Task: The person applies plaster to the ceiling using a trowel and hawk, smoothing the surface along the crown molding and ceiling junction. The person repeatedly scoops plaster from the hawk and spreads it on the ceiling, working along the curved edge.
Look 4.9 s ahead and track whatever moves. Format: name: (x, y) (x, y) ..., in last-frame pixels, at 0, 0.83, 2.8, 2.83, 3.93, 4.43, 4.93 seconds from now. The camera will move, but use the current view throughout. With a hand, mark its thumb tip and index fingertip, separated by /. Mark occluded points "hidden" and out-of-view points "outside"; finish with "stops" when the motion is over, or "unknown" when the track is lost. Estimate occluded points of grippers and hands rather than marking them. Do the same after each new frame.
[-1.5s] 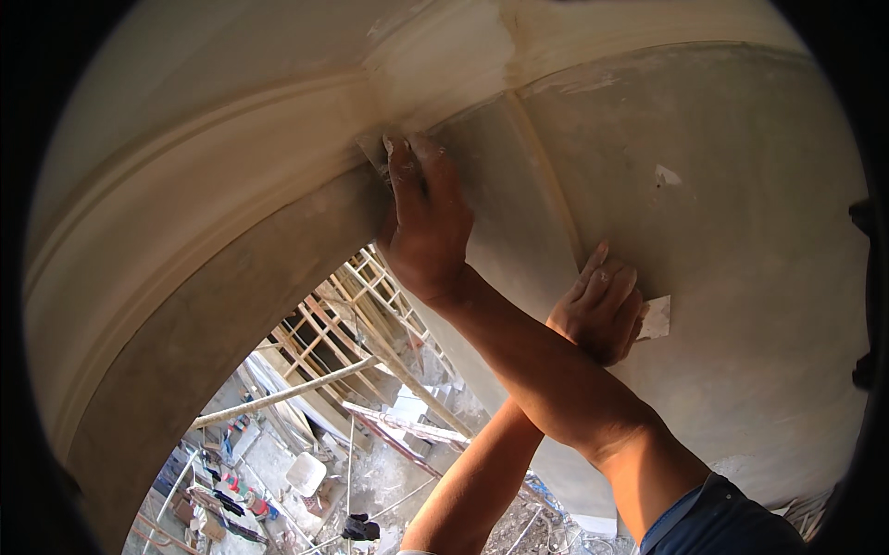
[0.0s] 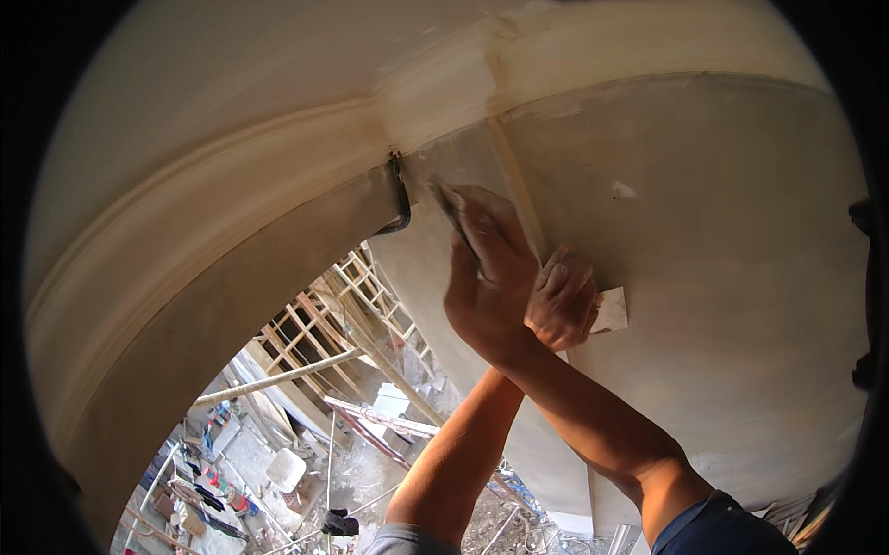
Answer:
metal scraper with green-marked grip: (450, 211) (657, 522) (486, 139) (468, 134) (423, 126) (412, 136) (417, 143)
plaster-covered flat blade (hawk): (604, 311) (646, 493) (622, 381) (626, 369) (623, 358) stops
left hand: (590, 298)/(586, 291) (600, 493)/(622, 509) (609, 376)/(596, 377) (615, 359)/(601, 362) (618, 346)/(605, 355) stops
right hand: (467, 242)/(459, 197) (650, 505)/(641, 480) (491, 144)/(487, 137) (469, 133)/(466, 127) (434, 128)/(434, 117) (417, 134)/(406, 128) (421, 141)/(414, 138)

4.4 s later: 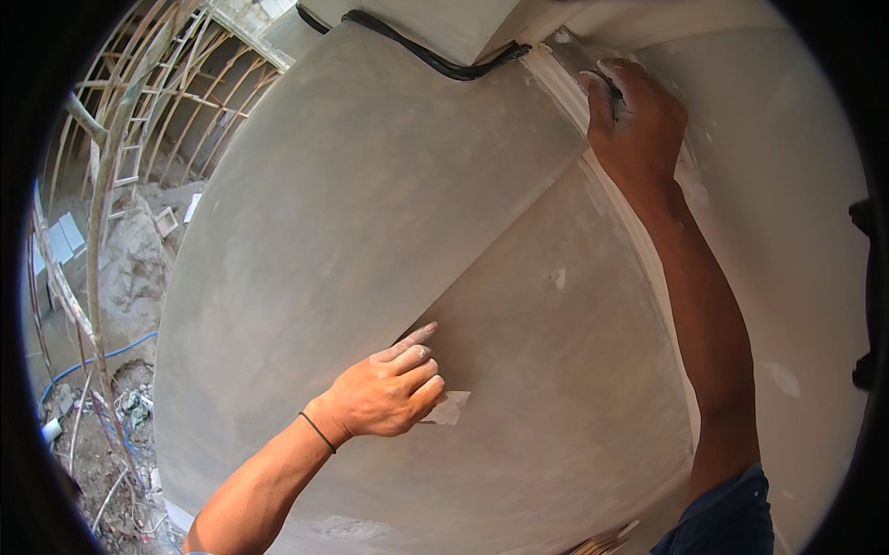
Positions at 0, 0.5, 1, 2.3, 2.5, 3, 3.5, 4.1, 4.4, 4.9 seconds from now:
metal scraper with green-marked grip: (583, 69) (580, 75) (538, 180) (509, 97) (512, 100) (513, 91) (523, 98) (516, 95) (523, 107) (498, 105)
plaster-covered flat blade (hawk): (444, 407) (443, 407) (431, 407) (397, 367) stops
left hand: (442, 393)/(420, 394) (441, 394)/(419, 394) (428, 392)/(420, 389) (383, 346)/(391, 324) (383, 346)/(391, 324) (384, 346)/(393, 322) (386, 342)/(392, 324) (382, 345)/(389, 325) (380, 343)/(386, 327) (376, 346)/(382, 328)
right hand: (589, 76)/(596, 66) (584, 80)/(590, 75) (544, 173)/(547, 168) (521, 98)/(535, 91) (524, 105)/(538, 97) (529, 94)/(535, 92) (538, 95)/(539, 101) (532, 94)/(532, 101) (540, 106)/(541, 113) (528, 97)/(520, 105)

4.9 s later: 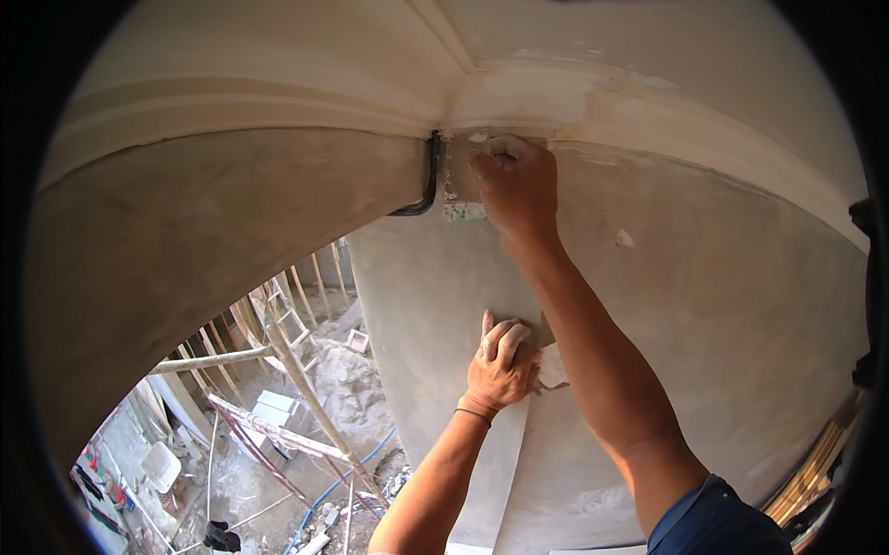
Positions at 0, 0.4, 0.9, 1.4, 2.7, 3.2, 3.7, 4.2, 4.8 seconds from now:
metal scraper with green-marked grip: (467, 175) (497, 124) (488, 124) (480, 142) (506, 114) (469, 93) (496, 92) (499, 96) (457, 91)
right hand: (475, 150)/(479, 155) (512, 107)/(510, 103) (503, 105)/(506, 120) (487, 114)/(490, 125) (499, 136)/(512, 116) (467, 128)/(485, 88) (483, 126)/(510, 86) (486, 130)/(507, 89) (447, 125)/(469, 85)

